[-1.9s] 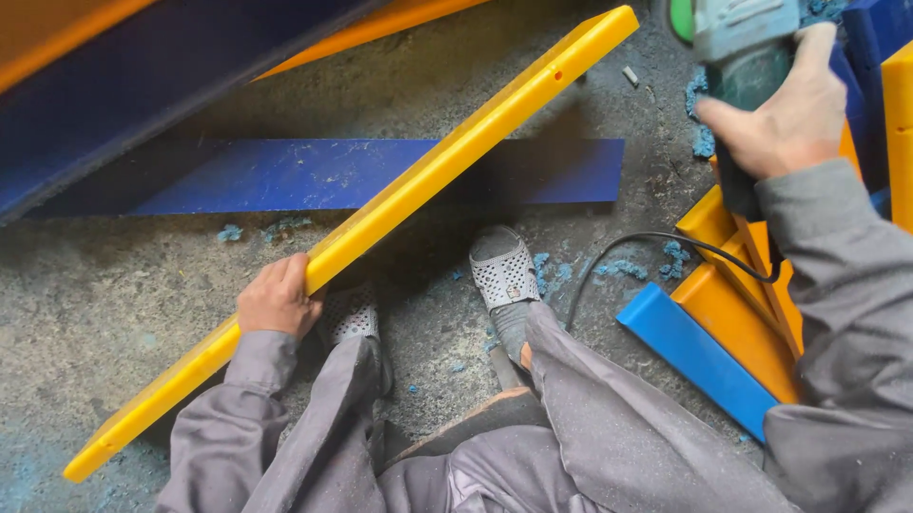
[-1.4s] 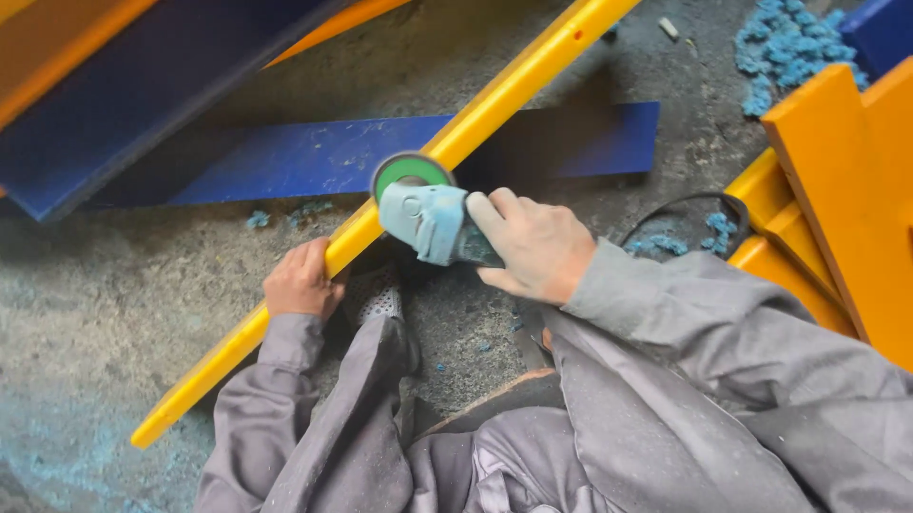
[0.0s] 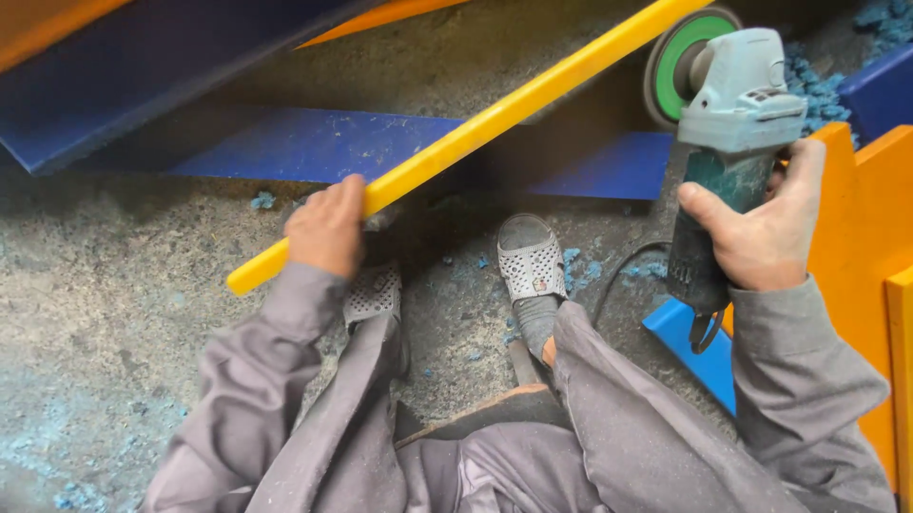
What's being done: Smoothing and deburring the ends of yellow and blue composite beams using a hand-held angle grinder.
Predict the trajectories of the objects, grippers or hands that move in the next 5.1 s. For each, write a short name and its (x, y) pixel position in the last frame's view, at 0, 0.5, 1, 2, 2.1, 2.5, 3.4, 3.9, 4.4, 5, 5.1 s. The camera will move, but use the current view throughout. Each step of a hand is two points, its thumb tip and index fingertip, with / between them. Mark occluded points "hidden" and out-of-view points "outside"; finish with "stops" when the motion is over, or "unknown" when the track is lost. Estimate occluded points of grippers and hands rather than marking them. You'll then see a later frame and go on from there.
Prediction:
long yellow beam: (478, 131) (456, 136) (477, 131) (446, 149) (464, 138) (495, 112) (456, 133) (396, 176) (420, 181) (490, 135) (520, 116)
teal angle grinder: (728, 164) (562, 180) (677, 93) (601, 137) (723, 83) (879, 12) (575, 160) (323, 291) (391, 252) (452, 233) (534, 201)
left hand: (352, 212)/(356, 196) (305, 255)/(298, 230) (316, 257)/(311, 226) (313, 249)/(308, 225) (313, 253)/(308, 223) (312, 257)/(302, 232) (285, 263)/(267, 243) (290, 270)/(267, 252) (298, 285)/(281, 261) (277, 271)/(274, 251) (277, 270)/(276, 248)
right hand: (681, 186)/(758, 143) (552, 233)/(592, 167) (648, 150)/(713, 73) (586, 185)/(630, 115) (689, 125)/(756, 61) (832, 45)/outside (551, 196)/(593, 138) (341, 317)/(311, 259) (397, 292)/(389, 227) (457, 271)/(462, 204) (524, 237)/(551, 172)

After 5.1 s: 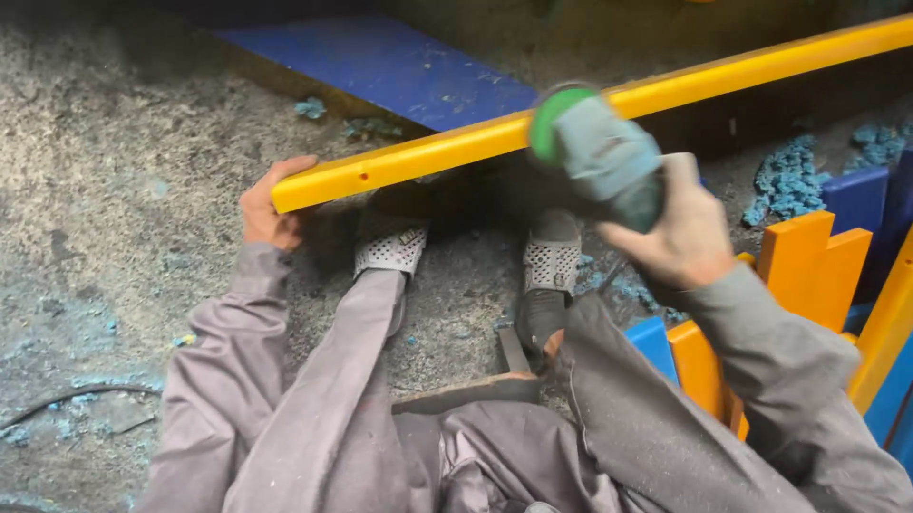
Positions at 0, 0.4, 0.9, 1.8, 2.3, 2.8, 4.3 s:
long yellow beam: (628, 100) (574, 104) (602, 97) (442, 82) outside (255, 76) (405, 215)
teal angle grinder: (628, 192) (896, 107) (844, 202) (759, 265) (736, 266) (728, 263) (686, 264)
left hand: (308, 187)/(310, 162) (314, 180)/(304, 158) (353, 199)/(339, 150) (345, 166)/(342, 107) (557, 41)/outside outside (403, 262)/(360, 246)
right hand: (603, 226)/(655, 168) (855, 135)/outside (814, 206)/(873, 185) (748, 276)/(766, 249) (722, 271)/(747, 247) (716, 277)/(742, 253) (690, 296)/(693, 223)

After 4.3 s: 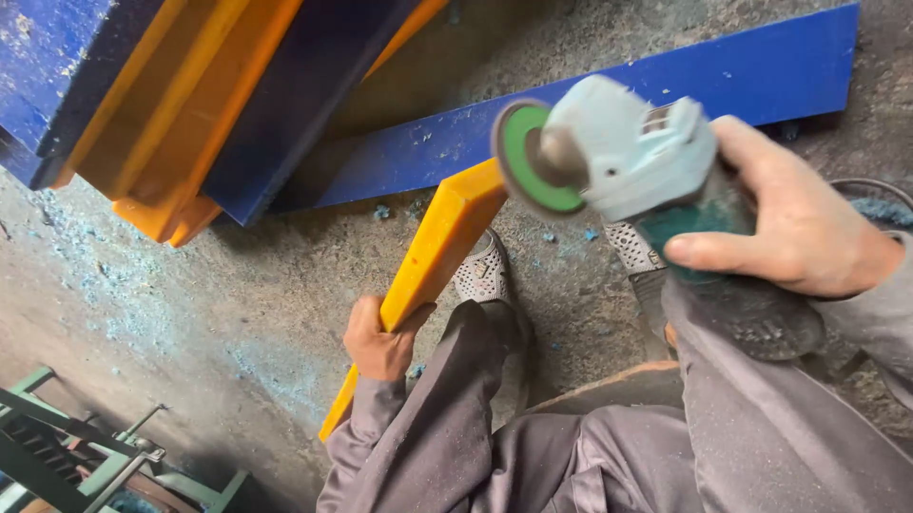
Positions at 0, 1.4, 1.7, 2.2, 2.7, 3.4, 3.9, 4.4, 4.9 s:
long yellow beam: (421, 271) (426, 282) (429, 283) (423, 283) (418, 285) (434, 270) (449, 256) (435, 287) (432, 291)
teal angle grinder: (671, 207) (658, 179) (664, 168) (675, 169) (686, 161) (728, 209) (532, 253) outside (559, 216)
left hand: (433, 306)/(394, 309) (432, 316)/(391, 319) (436, 318)/(396, 320) (436, 320)/(396, 324) (433, 318)/(393, 326) (488, 228)/(458, 202) (462, 269)/(435, 259) (471, 256)/(447, 250) (472, 260)/(445, 255)
right hand: (678, 248)/(674, 146) (651, 220)/(647, 143) (640, 202)/(641, 134) (649, 201)/(655, 133) (662, 201)/(677, 129) (699, 260)/(724, 158) (551, 284)/(531, 213) (781, 75)/outside (574, 254)/(555, 175)

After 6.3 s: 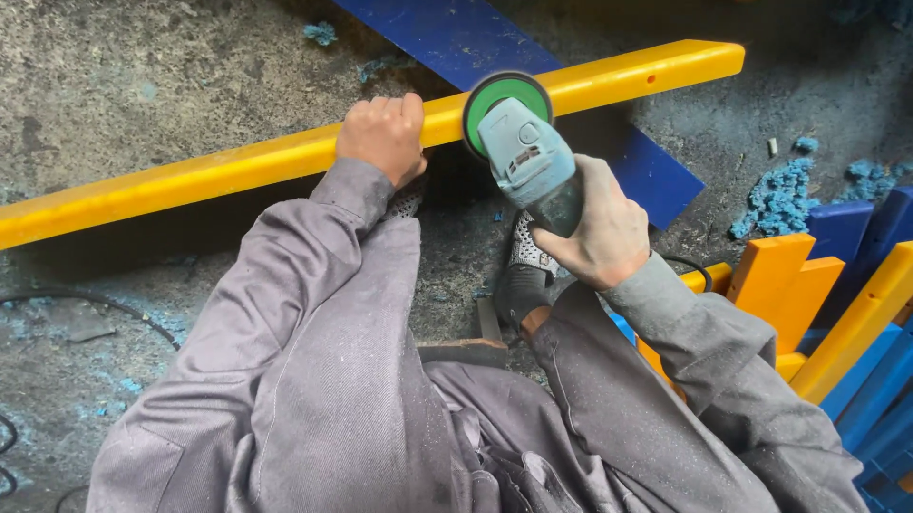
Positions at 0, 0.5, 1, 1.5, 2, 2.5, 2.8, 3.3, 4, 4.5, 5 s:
long yellow beam: (342, 144) (350, 133) (399, 129) (604, 94) (610, 90) (619, 94) (639, 92) (604, 65) (633, 85) (629, 81) (649, 76)
teal angle grinder: (546, 192) (807, 153) (801, 282) (807, 243) (735, 194) (846, 158) outside (677, 146) outside (782, 130) outside
left hand: (415, 147)/(407, 121) (418, 139)/(410, 113) (219, 208)/(218, 148) (461, 124)/(479, 103) (452, 130)/(467, 110) (465, 142)/(480, 105) (465, 138)/(480, 104) (462, 124)/(474, 87) (474, 132)/(482, 98) (482, 131)/(498, 95) (396, 142)/(406, 115)
right hand: (539, 229)/(575, 159) (750, 184)/(830, 160) (770, 290)/(828, 267) (756, 252)/(834, 232) (688, 223)/(776, 173) (789, 190)/(896, 147) outside (663, 196)/(726, 126) (893, 180)/outside (745, 172)/(830, 119) outside

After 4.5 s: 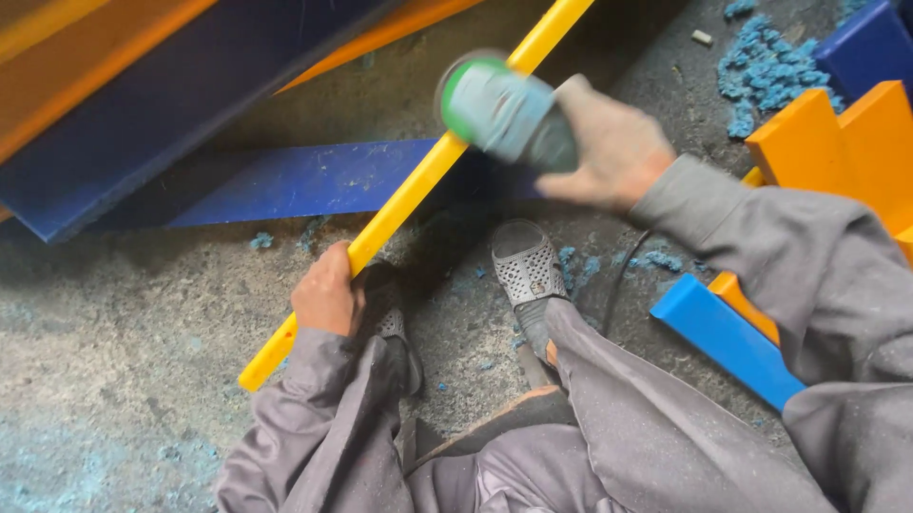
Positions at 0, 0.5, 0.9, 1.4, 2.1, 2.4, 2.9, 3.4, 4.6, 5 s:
long yellow beam: (435, 164) (446, 151) (383, 145) (327, 179) (298, 230) (297, 246) (295, 248) (301, 250) (285, 256) (299, 251)
teal angle grinder: (539, 135) outside (562, 149) (456, 178) (266, 361) (293, 336) (373, 253) (303, 338) (421, 240) (301, 344)
left hand: (361, 275)/(348, 249) (311, 324)/(302, 305) (258, 374)/(229, 358) (234, 345)/(203, 339) (241, 339)/(205, 335) (245, 342)/(208, 339) (240, 341)/(204, 339) (244, 344)/(209, 341) (235, 349)/(197, 346) (237, 347)/(199, 345)
right hand: (542, 179)/(565, 104) (761, 24)/outside (550, 191)/(573, 131) (456, 221)/(466, 153) (285, 385)/(252, 337) (312, 364)/(289, 313) (371, 286)/(375, 236) (320, 368)/(300, 318) (414, 271)/(423, 223) (311, 370)/(292, 320)

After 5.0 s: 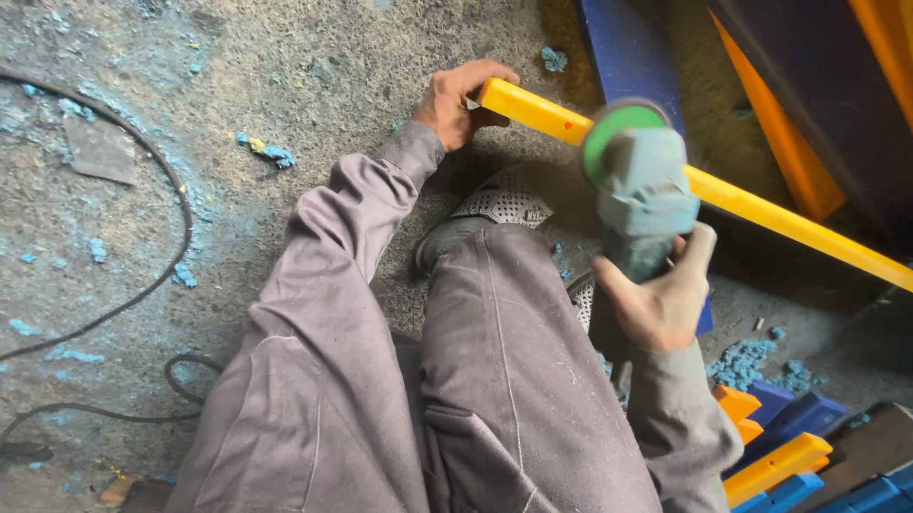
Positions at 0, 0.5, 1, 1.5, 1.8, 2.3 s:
long yellow beam: (706, 188) (690, 187) (755, 187) (822, 201) (826, 177) (817, 181)
teal angle grinder: (642, 239) (576, 203) (606, 204) (879, 353) outside outside
left hand: (509, 119)/(515, 79) (509, 113)/(514, 79) (514, 120)/(531, 81) (554, 105)/(565, 67) (569, 101)/(581, 62) (587, 81)/(594, 44)
right hand: (603, 255)/(673, 225) (537, 232)/(602, 176) (579, 237)/(646, 190) (839, 350)/(899, 369) outside outside

